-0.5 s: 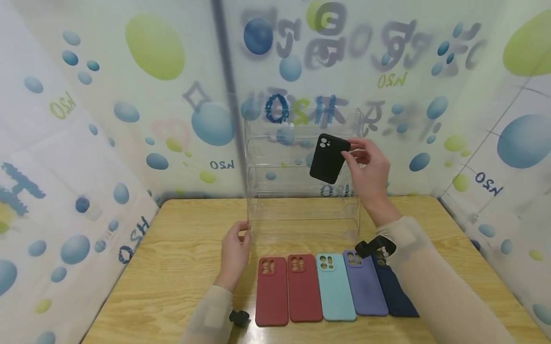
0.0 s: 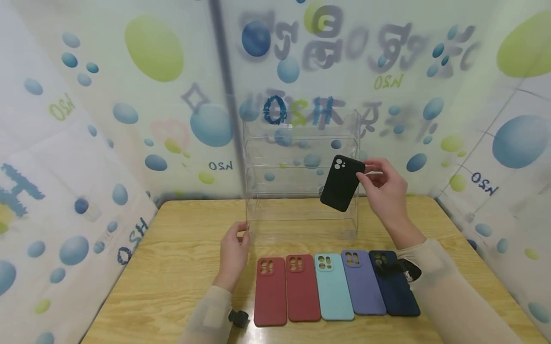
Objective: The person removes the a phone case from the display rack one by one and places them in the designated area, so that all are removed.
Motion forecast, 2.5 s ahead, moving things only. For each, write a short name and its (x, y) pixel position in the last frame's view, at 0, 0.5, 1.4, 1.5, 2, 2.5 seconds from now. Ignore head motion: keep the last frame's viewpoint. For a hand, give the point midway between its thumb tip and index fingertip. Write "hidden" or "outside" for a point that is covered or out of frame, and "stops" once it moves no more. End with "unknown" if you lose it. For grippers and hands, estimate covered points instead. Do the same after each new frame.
black phone case: (342, 183) (368, 201) (421, 245) (427, 254) (428, 281) (426, 281)
right hand: (356, 167) (382, 184) (430, 221) (434, 229) (423, 252) (421, 257)

